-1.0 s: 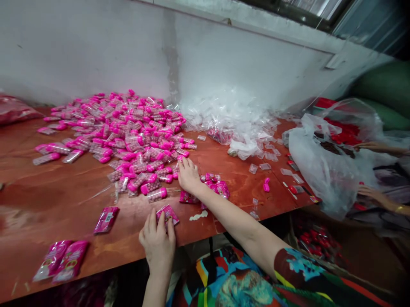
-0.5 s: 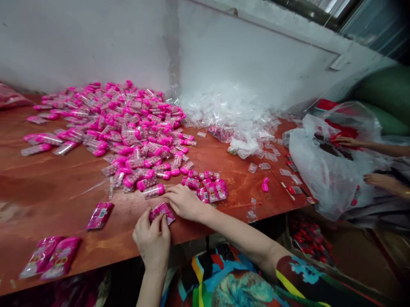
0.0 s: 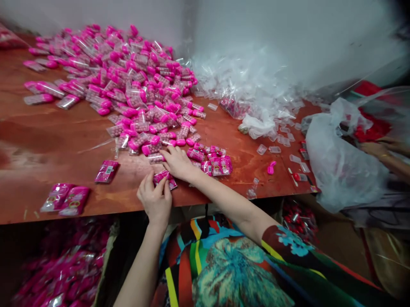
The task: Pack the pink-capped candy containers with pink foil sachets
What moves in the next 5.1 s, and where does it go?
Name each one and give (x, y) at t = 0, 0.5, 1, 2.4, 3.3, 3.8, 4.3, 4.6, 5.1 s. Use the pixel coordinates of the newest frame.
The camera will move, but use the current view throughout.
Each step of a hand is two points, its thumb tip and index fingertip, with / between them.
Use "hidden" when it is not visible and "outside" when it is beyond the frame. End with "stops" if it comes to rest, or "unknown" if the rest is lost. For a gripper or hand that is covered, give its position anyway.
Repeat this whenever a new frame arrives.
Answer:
pink-capped candy container: hidden (189, 150) (188, 174) (189, 183) (188, 187) (184, 191) (187, 194) stops
pink foil sachet: (167, 180) (166, 182) (174, 180) (173, 184) (173, 187) (173, 186) (176, 185) (177, 184) (174, 190)
left hand: (167, 182)/(169, 179) (158, 181)/(155, 175) (181, 181)/(175, 185) (168, 182)/(169, 185) (168, 183)/(168, 188) (178, 184)/(181, 188) (185, 188)/(186, 190) (188, 190)/(187, 191) (180, 186)/(184, 189)
right hand: (164, 160)/(161, 151) (184, 152)/(186, 150) (179, 183)/(183, 170) (187, 184)/(187, 175) (186, 188)/(184, 178) (183, 193)/(180, 182) (190, 197)/(181, 187) (185, 202)/(183, 181) (185, 207)/(182, 188)

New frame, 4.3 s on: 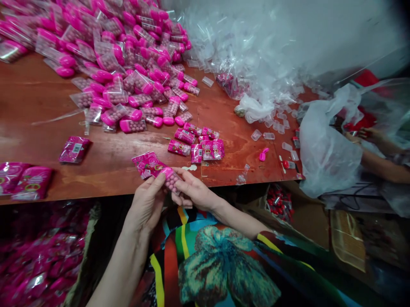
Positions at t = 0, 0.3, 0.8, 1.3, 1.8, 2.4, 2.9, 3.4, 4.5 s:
pink-capped candy container: (171, 179) (170, 177) (169, 180) (168, 176) (138, 183) (74, 179) stops
pink foil sachet: (158, 170) (159, 169) (156, 174) (165, 174) (135, 181) (74, 179) stops
pink-capped candy container: (133, 125) (133, 125) (133, 125) (133, 125) (133, 125) (133, 125) (133, 125) (133, 125) (160, 165)
pink foil sachet: (145, 162) (145, 162) (145, 162) (145, 162) (145, 162) (143, 163) (142, 168) (131, 172) (142, 170)
left hand: (168, 174)/(169, 175) (171, 175)/(171, 176) (163, 170)/(168, 175) (175, 179)/(175, 198) (138, 178)/(139, 182) unknown
right hand: (174, 183)/(165, 172) (168, 189)/(167, 165) (169, 193)/(165, 173) (173, 184)/(169, 165) (159, 189)/(156, 167) (151, 174)/(145, 167) (151, 168)/(146, 161) (137, 164)/(129, 163) (150, 177)/(157, 160)

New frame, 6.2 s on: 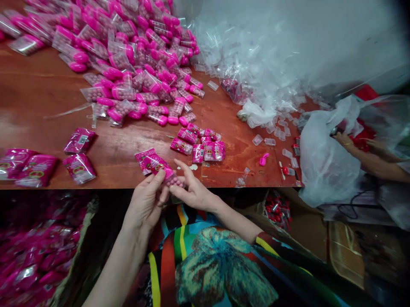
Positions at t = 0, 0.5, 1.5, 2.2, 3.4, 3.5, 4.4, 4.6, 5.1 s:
pink-capped candy container: (172, 177) (169, 175) (166, 173) (114, 169) (97, 158) stops
pink foil sachet: (158, 165) (160, 166) (163, 170) (113, 168) (97, 158) stops
pink foil sachet: hidden hidden hidden hidden (163, 154) (167, 154) (163, 146) (161, 149) (161, 163)
left hand: (168, 172)/(170, 179) (171, 171)/(171, 184) (174, 176)/(175, 189) (104, 166)/(131, 170) (153, 163)/(144, 178) (146, 161)/(137, 170) (166, 147)/(163, 153) (165, 150)/(159, 155) (160, 165)/(158, 171)
right hand: (169, 190)/(172, 161) (168, 187)/(169, 165) (170, 189)/(170, 165) (148, 171)/(147, 155) (164, 155)/(161, 142) (168, 153)/(167, 140) (174, 133)/(167, 128) (187, 117)/(181, 111) (188, 123)/(191, 118)

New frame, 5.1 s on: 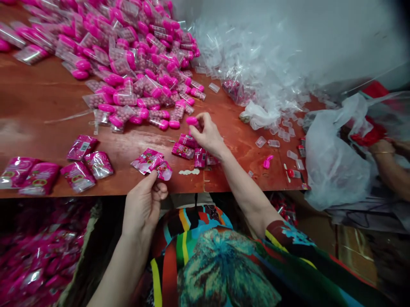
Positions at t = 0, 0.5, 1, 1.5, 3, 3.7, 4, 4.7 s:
pink-capped candy container: (194, 122) (179, 177) (174, 188) (182, 185) (187, 179) (183, 189) (181, 188) (177, 183)
pink foil sachet: (161, 169) (164, 174) (164, 173) (169, 175) (167, 176) (169, 182) (166, 178) (174, 181)
left hand: (161, 171)/(159, 177) (162, 176)/(165, 184) (165, 177)/(165, 185) (170, 179)/(169, 187) (171, 181)/(171, 189) (183, 184)/(182, 197) (179, 180)/(177, 192) (171, 183)/(163, 177)
right hand: (189, 127)/(191, 122) (170, 182)/(171, 172) (173, 187)/(166, 181) (177, 186)/(174, 180) (183, 182)/(184, 174) (177, 191)/(173, 175) (182, 193)/(177, 175) (177, 189)/(174, 175)

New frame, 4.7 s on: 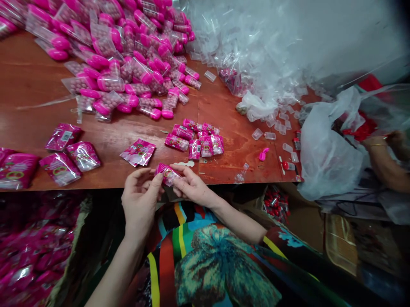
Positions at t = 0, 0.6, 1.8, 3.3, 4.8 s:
pink-capped candy container: (170, 176) (167, 181) hidden (57, 142) (57, 142)
pink foil sachet: (167, 173) (164, 179) hidden (57, 142) (57, 142)
pink-capped candy container: hidden hidden hidden (152, 122) (181, 152)
pink foil sachet: hidden hidden hidden (137, 153) (168, 164)
right hand: (170, 181)/(168, 168) (171, 185)/(167, 174) (130, 185)/(124, 167) (147, 130)/(149, 120) (166, 163)/(171, 154)

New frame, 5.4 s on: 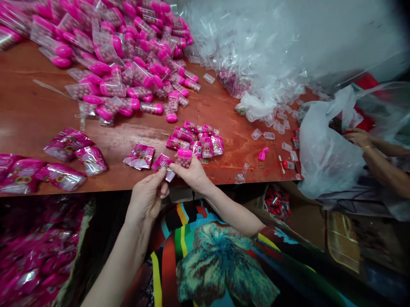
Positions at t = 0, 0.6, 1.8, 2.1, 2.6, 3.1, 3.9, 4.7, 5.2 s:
pink-capped candy container: (184, 156) (181, 159) (180, 171) (179, 172) (178, 177) (174, 175) (175, 176) (173, 179) (175, 180)
left hand: (171, 169)/(167, 178) (169, 169)/(168, 173) (160, 167)/(159, 181) (159, 167)/(163, 184) (174, 170)/(175, 183) (170, 167)/(174, 177) (174, 171)/(175, 180) (174, 172)/(177, 183) (172, 170)/(173, 182)
right hand: (165, 165)/(175, 157) (167, 166)/(175, 160) (182, 176)/(177, 168) (176, 179)/(179, 168) (172, 187)/(175, 168) (178, 183)/(176, 163) (175, 187)/(172, 165) (176, 186)/(173, 166) (175, 193)/(172, 168)

